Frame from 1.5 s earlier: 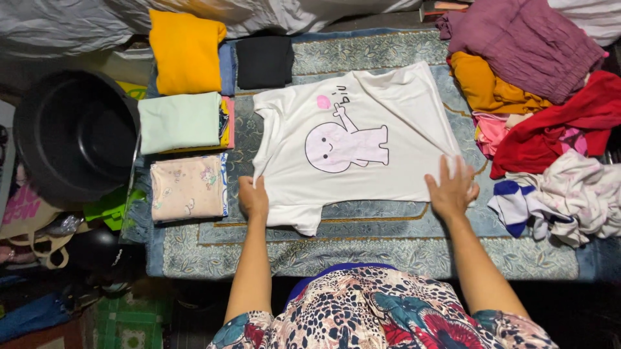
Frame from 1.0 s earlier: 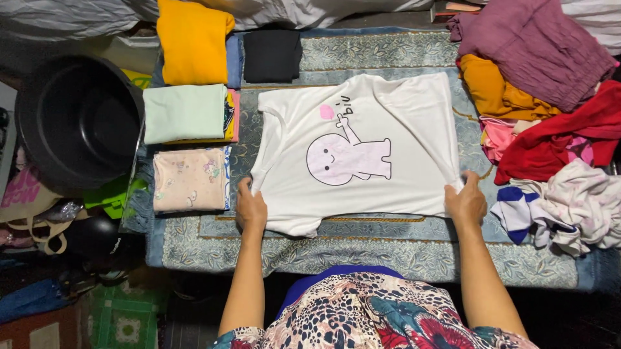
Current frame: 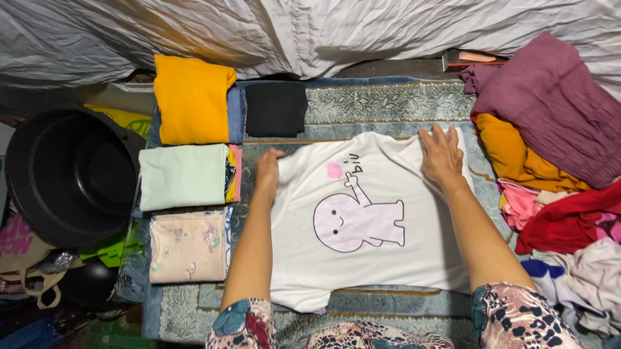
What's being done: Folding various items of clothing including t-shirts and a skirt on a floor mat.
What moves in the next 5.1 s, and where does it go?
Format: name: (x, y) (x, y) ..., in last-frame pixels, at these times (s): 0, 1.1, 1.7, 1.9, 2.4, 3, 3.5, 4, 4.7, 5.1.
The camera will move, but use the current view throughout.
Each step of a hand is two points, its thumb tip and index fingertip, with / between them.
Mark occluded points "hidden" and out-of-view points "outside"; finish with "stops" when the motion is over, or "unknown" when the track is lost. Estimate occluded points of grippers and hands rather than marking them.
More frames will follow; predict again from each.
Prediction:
white cartoon-print t-shirt: (369, 215) (381, 238) (364, 211) (367, 207) (368, 209) (364, 200) (365, 203) stops
left hand: (274, 152)/(280, 155) (335, 218)/(331, 202) (282, 117)/(277, 101) (288, 156)/(268, 126) (285, 146)/(278, 144) (337, 163)/(329, 138) (338, 164)/(325, 138) (338, 166)/(326, 139) (354, 231)/(349, 205) (313, 241)/(306, 217)
right hand: (426, 152)/(422, 131) (467, 196)/(471, 198) (450, 141)/(458, 138) (411, 160)/(431, 135) (383, 193)/(395, 170) (450, 133)/(468, 132) (453, 137)/(471, 127) (384, 165)/(399, 141) (363, 236)/(370, 210) (429, 254)/(447, 230)

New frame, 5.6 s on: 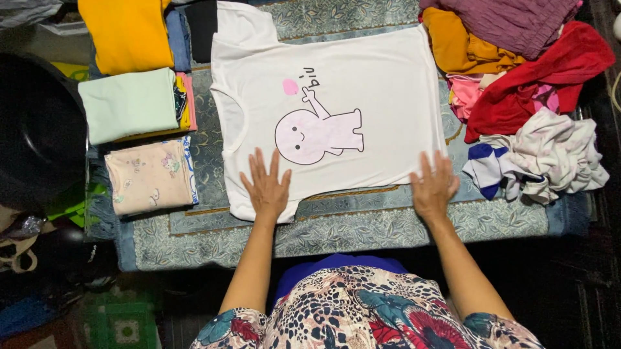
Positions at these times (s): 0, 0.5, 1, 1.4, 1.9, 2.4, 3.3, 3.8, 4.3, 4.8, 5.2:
white cartoon-print t-shirt: (325, 114) (322, 117) (330, 118) (339, 120) (350, 119) (346, 121) (341, 101) (341, 95) (343, 110) (345, 118) (345, 118)
left hand: (293, 174)/(281, 150) (228, 178)/(219, 181) (228, 164)/(223, 151) (243, 171)/(234, 156) (302, 184)/(293, 157) (315, 222)/(321, 198) (260, 132)/(263, 131) (241, 128)/(240, 129) (240, 152)/(234, 152) (308, 169)/(304, 152) (265, 157)/(252, 134)
right hand: (412, 175)/(425, 154) (438, 177)/(449, 168) (371, 176)/(377, 149) (379, 177)/(385, 151) (353, 189)/(355, 162) (354, 200)/(355, 170) (451, 109)/(453, 105) (449, 100)/(448, 99) (450, 118)/(460, 118) (340, 160)/(341, 137) (362, 156)/(367, 131)

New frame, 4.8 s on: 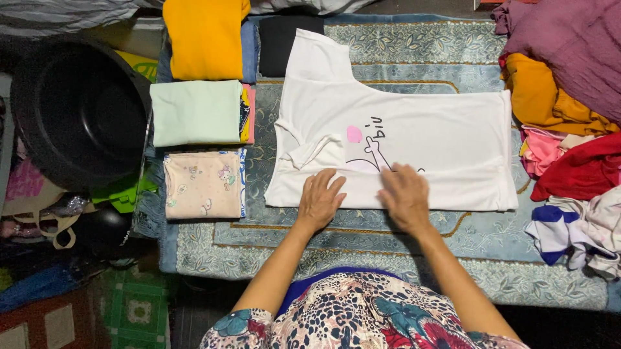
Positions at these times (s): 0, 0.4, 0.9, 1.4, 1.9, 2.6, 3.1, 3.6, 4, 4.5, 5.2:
white cartoon-print t-shirt: (390, 148) (390, 148) (391, 149) (389, 142) (388, 147) (390, 150) (394, 143) (386, 141) (392, 159) (394, 165) (387, 168)
left hand: (344, 196)/(343, 178) (302, 174)/(293, 150) (290, 144)/(292, 131) (283, 182)/(288, 180) (283, 187)/(285, 180) (322, 172)/(319, 146) (305, 113)/(300, 104) (303, 71)/(304, 69) (281, 163)/(283, 156) (292, 170)/(290, 169) (296, 167)/(275, 155)
right hand: (379, 192)/(384, 169) (402, 191)/(411, 166) (351, 156)/(350, 139) (342, 173)/(335, 173) (323, 200)/(319, 191) (324, 187)/(324, 156) (412, 126)/(418, 104) (444, 101)/(442, 97) (471, 157)/(465, 158) (347, 178)/(345, 148) (352, 206)/(347, 187)

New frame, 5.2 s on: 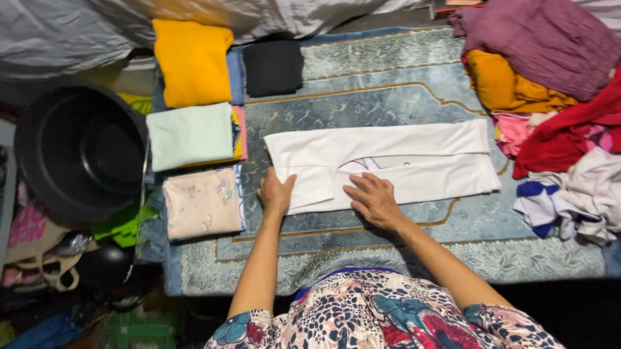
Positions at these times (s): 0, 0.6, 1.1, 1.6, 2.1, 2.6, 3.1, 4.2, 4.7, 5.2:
white cartoon-print t-shirt: (380, 167) (379, 168) (377, 172) (378, 171) (377, 166) (382, 167) (386, 166) (390, 167) (370, 166) (331, 171)
left hand: (295, 177)/(274, 168) (329, 165)/(320, 140) (341, 170)/(322, 138) (340, 170)/(322, 138) (342, 172)/(324, 139) (336, 170)/(335, 168) (350, 161)/(344, 141) (340, 193)/(333, 168) (363, 176)/(353, 151) (293, 170)/(294, 161)
right hand: (352, 206)/(345, 188) (484, 126)/(488, 122) (489, 129)/(499, 134) (483, 129)/(492, 134) (484, 158)/(500, 150) (490, 159)/(489, 154) (451, 146)/(467, 125) (483, 157)/(492, 150) (439, 133)/(436, 119) (347, 161)/(348, 139)

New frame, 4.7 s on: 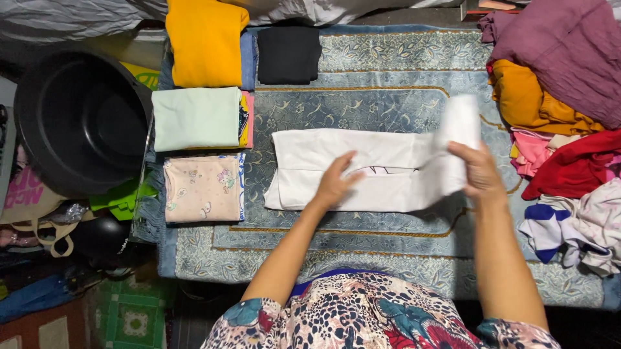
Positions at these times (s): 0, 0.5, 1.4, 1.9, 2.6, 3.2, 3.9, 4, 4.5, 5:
white cartoon-print t-shirt: (374, 170) (334, 169) (330, 173) (330, 173) (346, 183) (316, 167) (324, 198) (324, 198) (314, 198) (318, 213)
left hand: (366, 179)/(358, 152) (295, 164)/(297, 154) (328, 170)/(320, 145) (314, 170)/(310, 148) (373, 178)/(376, 163) (308, 194)/(309, 187) (321, 203)/(314, 183) (316, 202)/(306, 180) (285, 204)/(271, 200) (287, 213)/(279, 204)
right hand: (449, 146)/(448, 130) (351, 162)/(355, 139) (367, 157)/(375, 131) (356, 199)/(371, 164) (384, 197)/(391, 167) (335, 151)/(340, 122) (329, 203)/(322, 179) (332, 201)/(330, 176) (343, 191)/(359, 166) (346, 197)/(353, 181)

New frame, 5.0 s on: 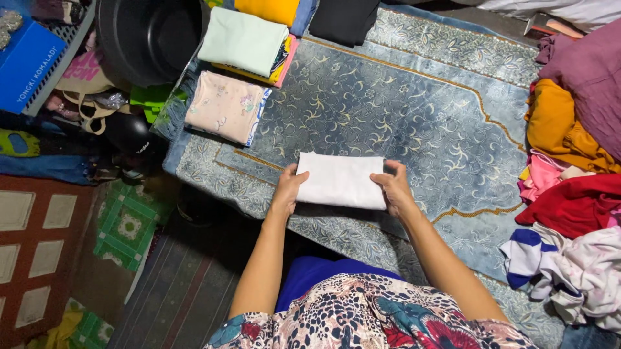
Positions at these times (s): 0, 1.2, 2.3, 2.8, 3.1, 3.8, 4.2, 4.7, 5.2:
white cartoon-print t-shirt: (341, 180) (252, 21) (283, 35) stops
mauve garment with elastic gathers: (587, 82) (587, 82) (587, 82) (587, 82) outside (465, 120) (487, 117) (509, 149) (400, 144)
left hand: (307, 173)/(302, 164) (230, 55)/(238, 27) (366, 162)/(376, 144) (420, 185)/(429, 175) (414, 167)/(422, 154) (373, 145)/(379, 137) (394, 135)/(400, 124) (432, 186)/(453, 136) (309, 93)/(310, 74)
right hand: (370, 175)/(381, 164) (288, 58)/(285, 30) (442, 189)/(458, 173) (578, 192)/(599, 183) outside (471, 182)/(487, 143) (466, 161)/(475, 132) (452, 164)/(452, 150) (533, 182)/(541, 151)

